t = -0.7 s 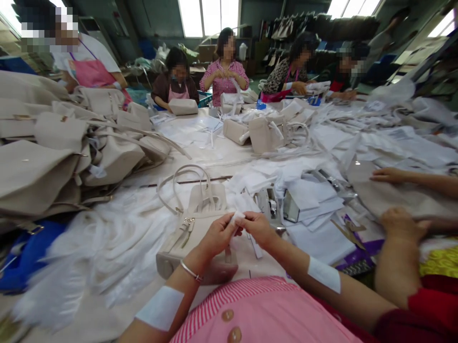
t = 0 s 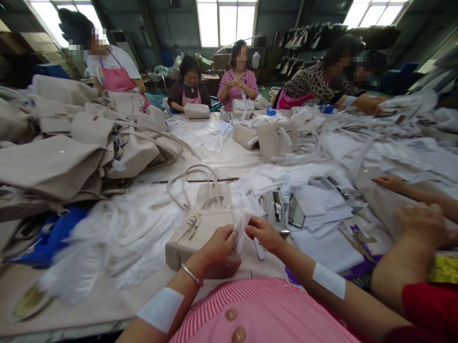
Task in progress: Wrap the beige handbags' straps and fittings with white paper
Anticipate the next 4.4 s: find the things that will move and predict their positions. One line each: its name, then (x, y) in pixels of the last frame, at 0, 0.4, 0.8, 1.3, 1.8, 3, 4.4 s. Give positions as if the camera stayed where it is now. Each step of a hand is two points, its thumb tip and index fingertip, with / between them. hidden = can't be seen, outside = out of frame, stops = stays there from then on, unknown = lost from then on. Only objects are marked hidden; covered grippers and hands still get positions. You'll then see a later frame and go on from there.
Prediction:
white wrapping paper piece: (241, 231) (242, 228) (242, 221) (245, 225) (243, 227) (243, 223) (242, 224)
right hand: (244, 227)/(243, 227) (239, 229)/(242, 231) (240, 229)/(240, 229) (237, 231)/(241, 235) (238, 230)/(240, 235) (240, 236)/(239, 232) (290, 231)/(288, 233)

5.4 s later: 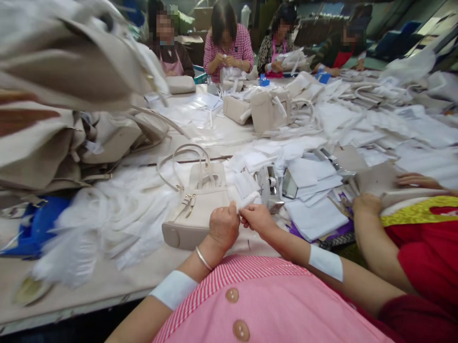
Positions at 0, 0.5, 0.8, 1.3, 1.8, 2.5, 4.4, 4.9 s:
beige handbag with long straps: (200, 212) (200, 212) (200, 212) (200, 212) (200, 212) (193, 222) hidden (193, 198)
white wrapping paper piece: (246, 202) (241, 200) (234, 198) (233, 199) (229, 206) (225, 206) hidden (223, 203)
right hand: (240, 211)/(242, 218) (238, 213)/(237, 216) (235, 208)/(237, 211) (231, 212)/(232, 216) (231, 221)/(227, 223) (223, 218)/(225, 225) (241, 192)/(243, 185) (242, 188)/(243, 187)

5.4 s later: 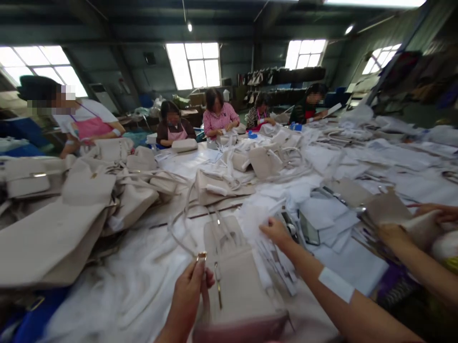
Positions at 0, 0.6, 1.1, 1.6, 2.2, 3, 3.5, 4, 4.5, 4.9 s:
beige handbag with long straps: (236, 286) (235, 306) (227, 292) (231, 278) (242, 288) stops
white wrapping paper piece: (258, 221) (217, 265) (207, 272) (209, 256) (217, 253) (218, 258) (216, 256) (221, 263) (226, 260) (230, 262)
left hand: (206, 260)/(210, 258) (202, 267)/(209, 262) (204, 263)/(201, 251) (209, 265)/(201, 247) (216, 248)/(227, 250) (221, 259)/(228, 260) (219, 255)/(224, 266) (224, 264)/(230, 269) (227, 262)/(229, 269) (233, 263)/(234, 269)
right hand: (259, 227)/(258, 225) (215, 287)/(209, 285) unknown

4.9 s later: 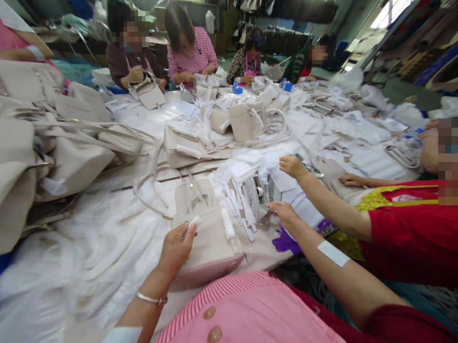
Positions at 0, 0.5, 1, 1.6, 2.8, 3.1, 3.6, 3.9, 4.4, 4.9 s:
white wrapping paper piece: (193, 225) (193, 225) (196, 229) (196, 229) (173, 235) (181, 227) (185, 237) (188, 229) (186, 236) (185, 232)
left hand: (195, 226)/(197, 230) (194, 228)/(197, 228) (195, 233)/(195, 234) (196, 235)/(197, 224) (171, 225)/(186, 225) (176, 230)/(187, 219) (183, 243)/(186, 252) (185, 242)/(190, 248) (181, 248)/(186, 257) (177, 251)/(183, 256)
right hand: (270, 204)/(269, 206) (268, 220)/(271, 224) (198, 230)/(203, 235) (198, 231)/(200, 235) (181, 223)/(186, 230) (180, 226)/(186, 231) (187, 224)/(190, 229) (183, 241)/(187, 241) (183, 241)/(188, 240) (178, 238)/(185, 240)

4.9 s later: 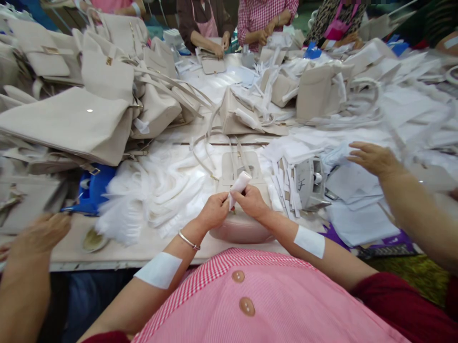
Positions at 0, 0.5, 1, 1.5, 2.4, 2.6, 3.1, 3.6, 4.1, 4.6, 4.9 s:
left hand: (231, 201)/(233, 207) (233, 201)/(236, 208) (236, 195)/(240, 203) (231, 203)/(235, 207) (230, 201)/(227, 200) (231, 199)/(232, 201) (235, 198)/(234, 198) (235, 199)/(233, 199) (234, 204)/(232, 208) (231, 207)/(233, 197) (231, 202)/(231, 202)
right hand: (232, 191)/(235, 196) (235, 189)/(237, 194) (240, 189)/(241, 193) (234, 191)/(237, 196) (233, 189)/(236, 195) (234, 191)/(234, 195) (328, 192)/(327, 194) unknown

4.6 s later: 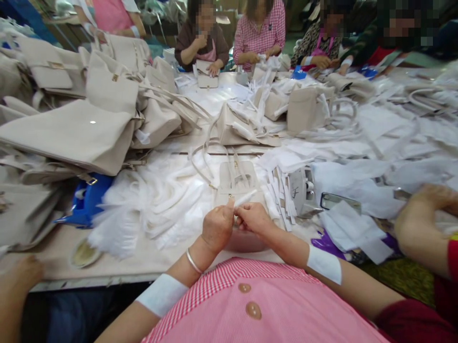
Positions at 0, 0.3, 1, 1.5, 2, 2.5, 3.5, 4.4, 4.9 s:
white wrapping paper piece: (243, 199) (241, 196) (233, 194) (225, 192) (219, 197) stops
left hand: (231, 214)/(233, 205) (231, 209)/(230, 210) (229, 204)/(233, 208) (218, 195)/(216, 187) (224, 171)/(224, 168) (237, 160)/(238, 160) (236, 171)/(233, 169) (251, 235)/(249, 243) (261, 240)/(264, 248)
right hand: (234, 209)/(237, 217) (234, 211)/(232, 212) (232, 206)/(231, 212) (237, 198)/(232, 201) (239, 161)/(239, 162) (227, 149)/(229, 152) (149, 126)/(141, 133) (264, 223)/(250, 205) (269, 218)/(255, 222)

